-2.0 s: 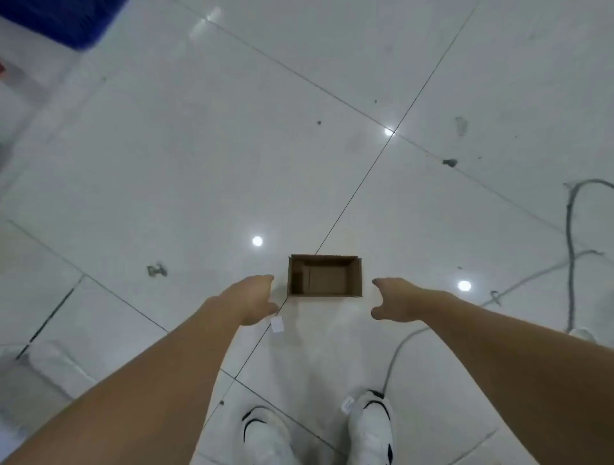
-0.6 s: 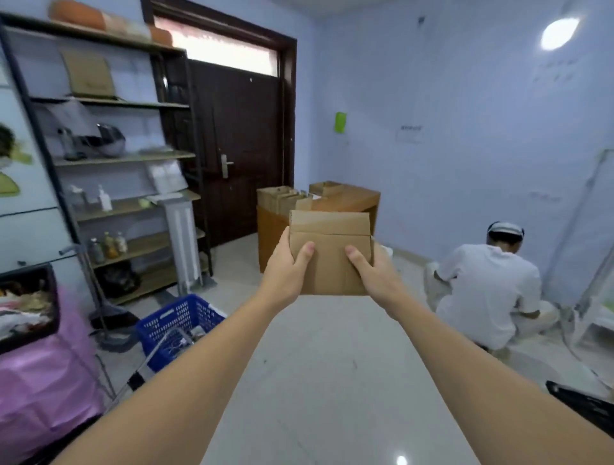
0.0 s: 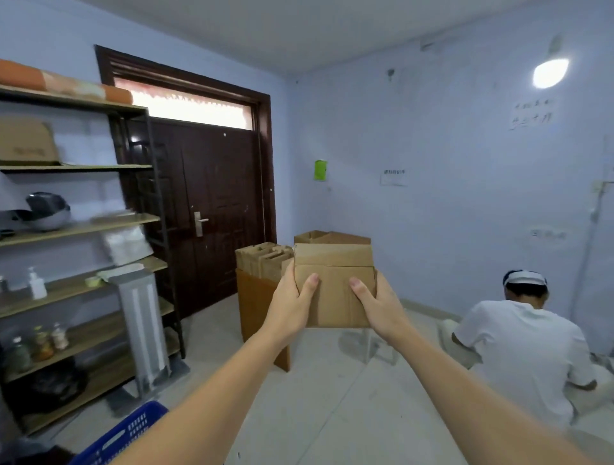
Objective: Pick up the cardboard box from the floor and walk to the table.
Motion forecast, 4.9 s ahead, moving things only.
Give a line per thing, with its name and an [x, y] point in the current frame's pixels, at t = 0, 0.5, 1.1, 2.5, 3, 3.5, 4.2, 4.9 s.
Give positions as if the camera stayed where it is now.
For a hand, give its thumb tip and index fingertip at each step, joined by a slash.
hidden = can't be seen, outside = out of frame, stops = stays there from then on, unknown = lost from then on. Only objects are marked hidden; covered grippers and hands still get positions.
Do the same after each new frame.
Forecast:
small brown cardboard box: [334, 287] [351, 244] [340, 219] [317, 215] [313, 218] [303, 219] [303, 229] [318, 249]
left hand: [316, 270]/[308, 254] [340, 235]/[332, 230] [332, 214]/[328, 212] [313, 213]/[308, 213] [312, 214]/[306, 214] [301, 216]/[295, 217] [300, 224]/[294, 226] [320, 248]/[313, 244]
right hand: [353, 274]/[358, 263] [360, 234]/[361, 230] [346, 211]/[347, 209] [320, 209]/[320, 206] [316, 212]/[315, 211] [306, 214]/[305, 212] [306, 224]/[303, 225] [321, 248]/[318, 242]

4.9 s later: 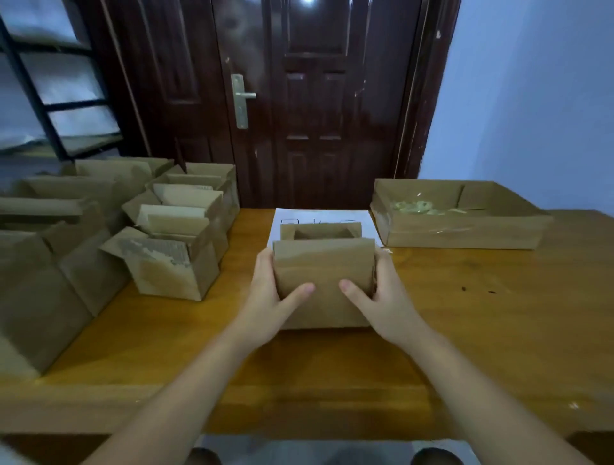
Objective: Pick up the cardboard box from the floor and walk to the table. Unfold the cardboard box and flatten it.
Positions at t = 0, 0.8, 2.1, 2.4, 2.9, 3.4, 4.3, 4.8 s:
small brown cardboard box: [323, 281] [326, 301] [323, 284] [324, 289] [322, 280] [323, 272] [325, 241] [333, 296]
left hand: [317, 283]/[289, 240] [306, 296]/[297, 240] [296, 241]/[299, 226] [314, 294]/[301, 240] [317, 288]/[300, 234] [294, 289]/[275, 271] [322, 284]/[280, 208] [315, 286]/[298, 239]
right hand: [341, 280]/[358, 241] [355, 291]/[359, 247] [352, 245]/[349, 220] [344, 291]/[346, 232] [336, 285]/[348, 233] [341, 309]/[366, 264] [368, 236]/[362, 227] [349, 264]/[365, 233]

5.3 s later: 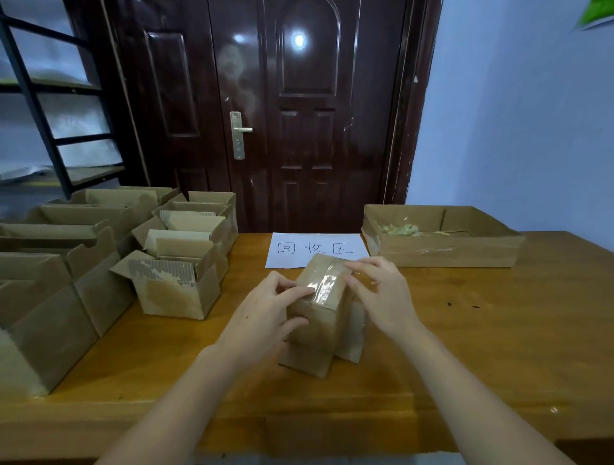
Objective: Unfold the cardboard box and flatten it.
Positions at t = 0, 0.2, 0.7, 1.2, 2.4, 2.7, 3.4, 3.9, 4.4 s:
left hand: [305, 321]/[312, 284] [314, 323]/[312, 289] [325, 321]/[318, 296] [325, 350]/[317, 290] [320, 337]/[315, 289] [320, 328]/[317, 287] [316, 333]/[314, 290] [309, 337]/[310, 335] [315, 329]/[308, 327]
right hand: [345, 276]/[343, 264] [324, 328]/[319, 294] [332, 330]/[330, 296] [331, 313]/[328, 293] [328, 327]/[326, 291] [330, 335]/[324, 288] stops

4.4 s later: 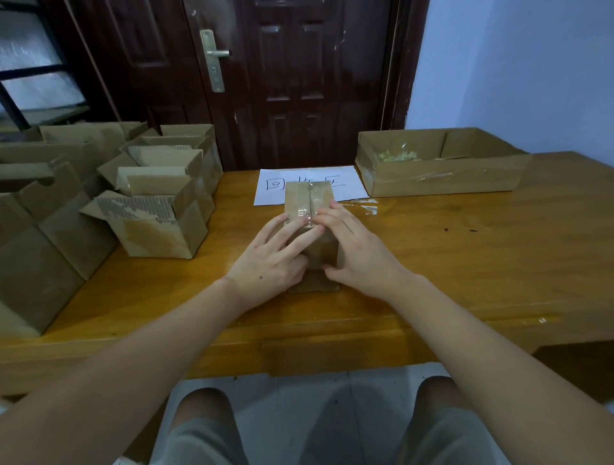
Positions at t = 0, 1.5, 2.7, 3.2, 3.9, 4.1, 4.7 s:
strip of clear packing tape: [310, 209] [310, 209] [303, 212] [304, 218] [299, 206] [300, 204] [296, 211]
left hand: [307, 260]/[300, 258] [302, 257]/[296, 252] [304, 259]/[300, 262] [309, 259]/[305, 261] [302, 213]/[302, 206] [295, 219]/[297, 208] [326, 235]/[284, 187]
right hand: [323, 265]/[317, 214] [319, 265]/[317, 246] [323, 254]/[326, 251] [312, 246]/[313, 228] [306, 220]/[306, 214] [308, 212]/[302, 207] [300, 208]/[292, 203]

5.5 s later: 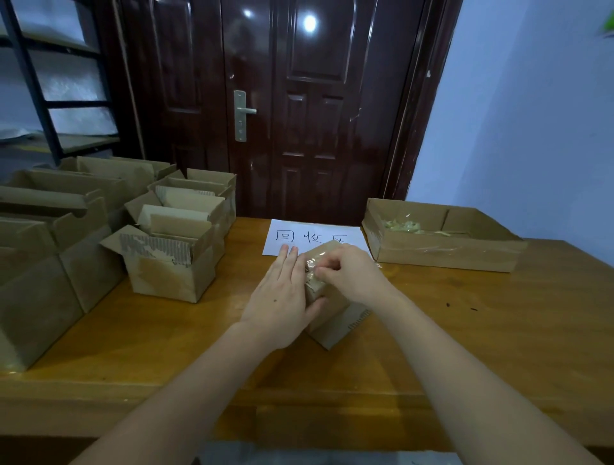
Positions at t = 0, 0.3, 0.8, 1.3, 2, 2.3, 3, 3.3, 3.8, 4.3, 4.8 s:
small brown cardboard box: [332, 295] [329, 299] [322, 306] [322, 303] [326, 301] [325, 300] [320, 298] [319, 297] stops
strip of clear packing tape: [316, 268] [324, 261] [313, 263] [323, 260] [348, 259] [341, 263] [352, 262] [363, 283] [359, 287] [395, 220] [389, 224]
left hand: [325, 291]/[301, 250] [325, 296]/[306, 250] [318, 297]/[308, 260] [310, 294]/[306, 250] [314, 292]/[315, 255] [315, 293]/[325, 255] [320, 293]/[322, 261] [316, 294]/[319, 260] [317, 292]/[320, 257] stops
right hand: [317, 267]/[314, 273] [332, 242]/[338, 246] [302, 265]/[313, 255] [324, 257]/[324, 263] [353, 254]/[349, 261] [335, 260]/[347, 257] [350, 255]/[351, 257] [359, 283]/[366, 280] [358, 292]/[359, 284] [406, 216]/[401, 212] [407, 224]/[397, 224]

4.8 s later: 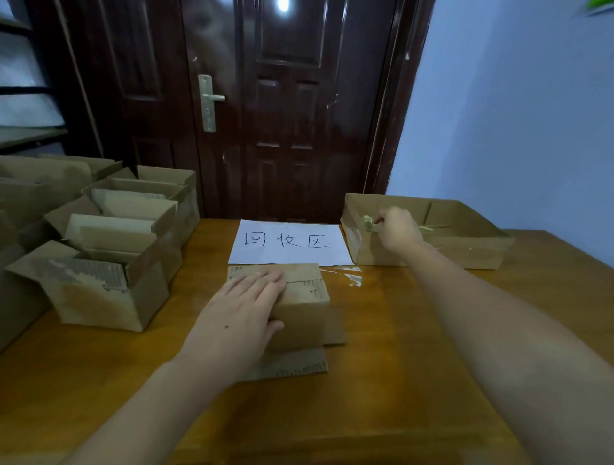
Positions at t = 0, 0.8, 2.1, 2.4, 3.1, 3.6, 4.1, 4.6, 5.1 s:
small brown cardboard box: [285, 316] [279, 324] [269, 317] [275, 319] [274, 318] [276, 317] [278, 314] [271, 306] [283, 323]
left hand: [290, 314]/[290, 268] [285, 302]/[266, 282] [278, 315]/[255, 249] [277, 323]/[258, 258] [246, 309]/[231, 269] [267, 304]/[251, 253] [272, 307]/[249, 253] [276, 310]/[236, 248] [287, 320]/[292, 284]
right hand: [389, 223]/[377, 223] [281, 307]/[292, 264] [282, 337]/[274, 296] [259, 339]/[283, 252] [258, 336]/[280, 258] [259, 340]/[290, 298] [303, 309]/[329, 260] [306, 297]/[327, 264] [284, 277]/[310, 251]

